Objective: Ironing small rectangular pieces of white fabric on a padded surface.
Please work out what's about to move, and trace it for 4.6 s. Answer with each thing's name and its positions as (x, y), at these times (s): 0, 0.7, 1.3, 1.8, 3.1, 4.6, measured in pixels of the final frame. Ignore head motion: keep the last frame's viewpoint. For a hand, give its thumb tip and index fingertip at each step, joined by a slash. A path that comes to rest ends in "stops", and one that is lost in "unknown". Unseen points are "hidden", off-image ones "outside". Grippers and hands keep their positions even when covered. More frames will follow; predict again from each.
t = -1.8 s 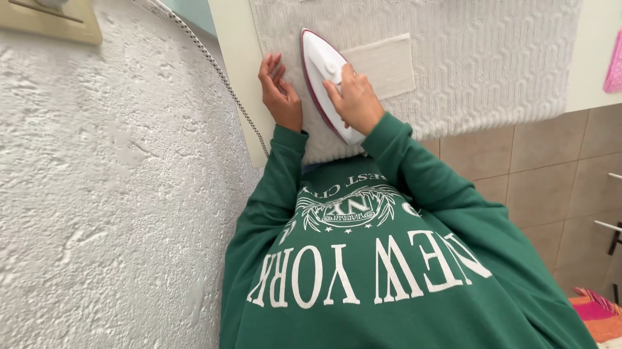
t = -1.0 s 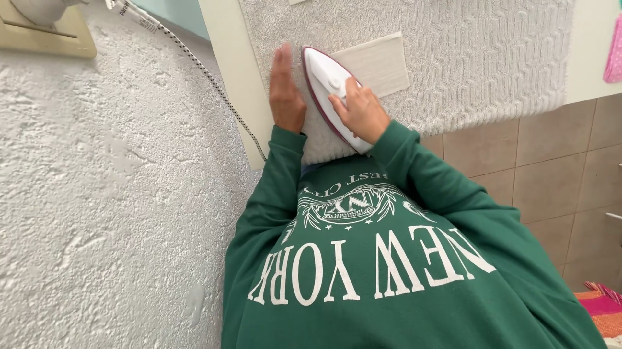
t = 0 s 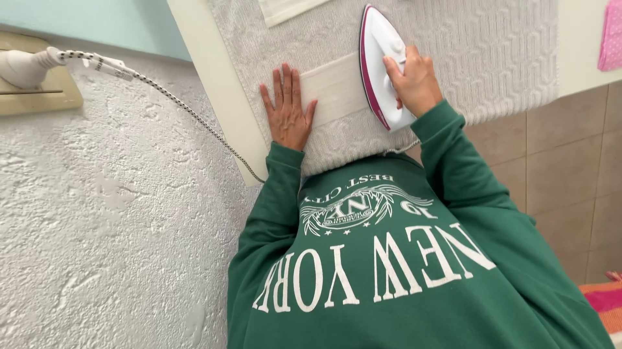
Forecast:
white and magenta iron: (388, 68) (395, 65) (467, 84) (477, 83) stops
white fabric rectangle: (338, 88) (338, 88) (338, 88) (347, 87) (346, 56) (343, 93)
left hand: (317, 98)/(294, 71) (313, 95)/(293, 67) (360, 57)/(353, 52) (364, 53)/(362, 50) (312, 100)/(305, 89) (294, 86)/(291, 73)
right hand: (386, 60)/(397, 64) (396, 58)/(407, 60) (471, 76)/(486, 70) (362, 87)/(378, 43) (330, 103)/(333, 93) (381, 60)/(383, 58)

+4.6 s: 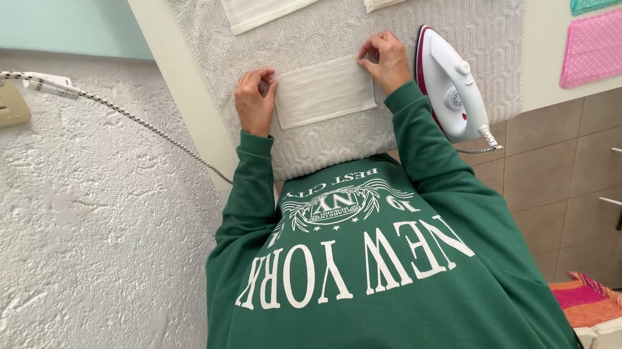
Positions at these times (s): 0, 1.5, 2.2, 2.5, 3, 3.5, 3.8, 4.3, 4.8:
white and magenta iron: (452, 85) (452, 85) (452, 85) (452, 85) (452, 85) (449, 82) (426, 92) (393, 98) (390, 93)
left hand: (276, 84)/(272, 71) (269, 85)/(272, 66) (375, 92)/(356, 57) (376, 92)/(358, 56) (374, 93)/(357, 57) (374, 92)/(358, 59) (360, 91)/(358, 59) (356, 96)/(356, 60) (338, 82)/(351, 58)
right hand: (362, 58)/(364, 57) (369, 52)/(367, 52) (368, 55)/(365, 54) (369, 56)/(366, 53) (375, 66)/(365, 57) (442, 89)/(470, 69) (430, 95)/(441, 84) (396, 99)/(406, 93) (395, 93)/(406, 84)

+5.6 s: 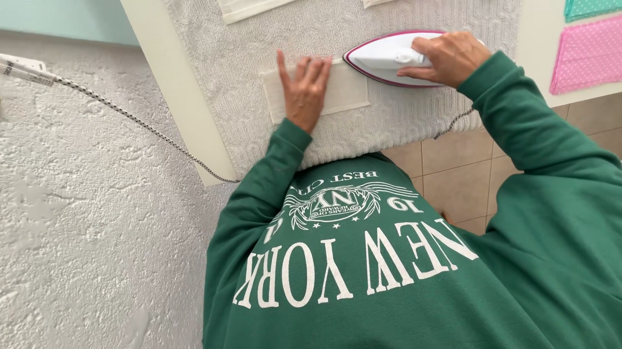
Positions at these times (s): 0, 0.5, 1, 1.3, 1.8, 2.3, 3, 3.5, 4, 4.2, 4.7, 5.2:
white and magenta iron: (408, 59) (395, 52) (385, 50) (377, 48) (361, 48) (348, 50) (327, 53) (309, 58) stops
left hand: (319, 79)/(329, 57) (313, 72)/(322, 61) (301, 73)/(311, 58) (285, 75)/(294, 60) (274, 77)/(281, 64) (267, 78)/(271, 69) (260, 81)/(261, 73) (234, 102)/(227, 79) (237, 101)/(232, 77) (237, 98)/(243, 81) stops
right hand: (402, 69)/(426, 53) (391, 67)/(411, 44) (380, 68)/(397, 44) (372, 64)/(392, 40) (354, 65)/(373, 41) (340, 66)/(358, 41) (319, 70)/(335, 44) (297, 71)/(315, 46) stops

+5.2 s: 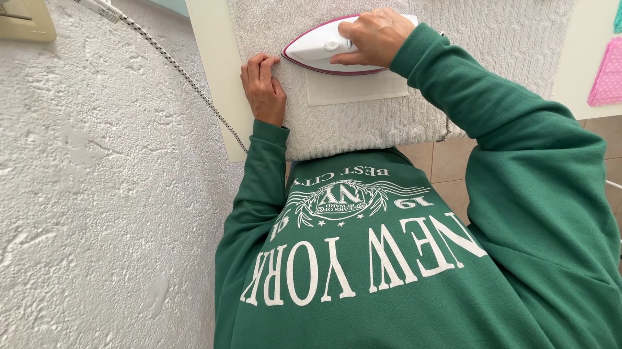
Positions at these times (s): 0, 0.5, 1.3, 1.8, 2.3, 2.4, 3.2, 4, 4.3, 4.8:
white and magenta iron: (346, 44) (346, 45) (398, 51) (428, 55) (454, 55) (454, 51) (376, 54) (331, 54) (328, 56) (389, 62)
left hand: (269, 77)/(277, 60) (270, 77)/(277, 61) (297, 80)/(301, 48) (309, 59)/(306, 51) (312, 59)/(302, 54) (311, 58)/(303, 54) (295, 54)/(293, 44) (259, 64)/(249, 48) (260, 65)/(250, 49) (297, 60)/(290, 56)
right hand: (334, 56)/(351, 31) (333, 57)/(352, 34) (393, 50)/(423, 38) (430, 52)/(456, 39) (456, 49)/(487, 39) (455, 47)/(487, 36) (366, 65)/(389, 46) (313, 60)/(335, 43) (312, 60)/(333, 44) (384, 61)/(411, 53)

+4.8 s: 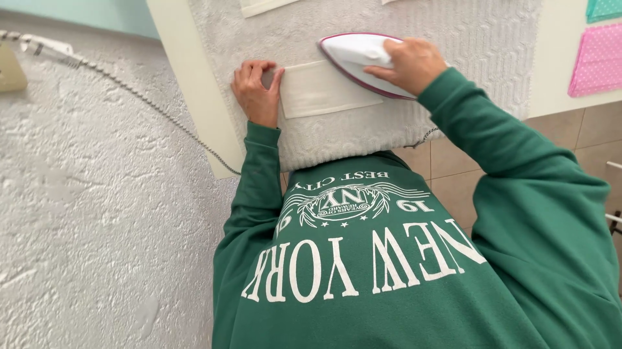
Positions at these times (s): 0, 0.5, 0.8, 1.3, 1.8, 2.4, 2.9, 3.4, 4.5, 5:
white and magenta iron: (377, 65) (468, 69) (494, 37) stops
white fabric rectangle: (329, 87) (329, 87) (340, 85) (376, 9) outside outside stops
white fabric rectangle: hidden hidden hidden hidden outside outside outside outside (383, 33) (350, 58)
left hand: (283, 71)/(275, 67) (284, 81)/(279, 77) (300, 78)/(296, 73) outside outside outside outside outside (328, 64)/(353, 52) (303, 55)/(294, 32)
right hand: (368, 66)/(394, 56) (466, 69)/(499, 58) (380, 64)/(380, 31) outside outside outside outside outside (448, 38)/(446, 39) (405, 36)/(409, 21)

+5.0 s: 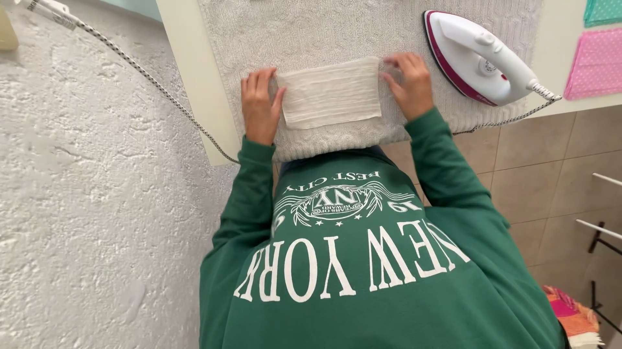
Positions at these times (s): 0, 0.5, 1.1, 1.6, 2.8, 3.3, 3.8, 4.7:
white and magenta iron: (478, 59) (478, 59) (478, 59) (460, 60) (331, 92) (300, 89) (316, 86) (418, 75)
white fabric rectangle: (329, 93) (325, 92) (324, 79) (345, 65) stops
left hand: (285, 89)/(276, 68) (282, 83)/(277, 77) (275, 72)/(273, 63) (277, 76)/(265, 49) (267, 73)/(253, 51) (252, 78)/(246, 62) (251, 79)/(245, 62) (282, 72)/(274, 51)
right hand: (383, 74)/(386, 61) (364, 70)/(367, 58) (368, 44)/(368, 40) (469, 63)/(488, 48) (332, 97)/(340, 93) (296, 99)/(307, 88) (318, 92)/(328, 78) (427, 71)/(438, 64)

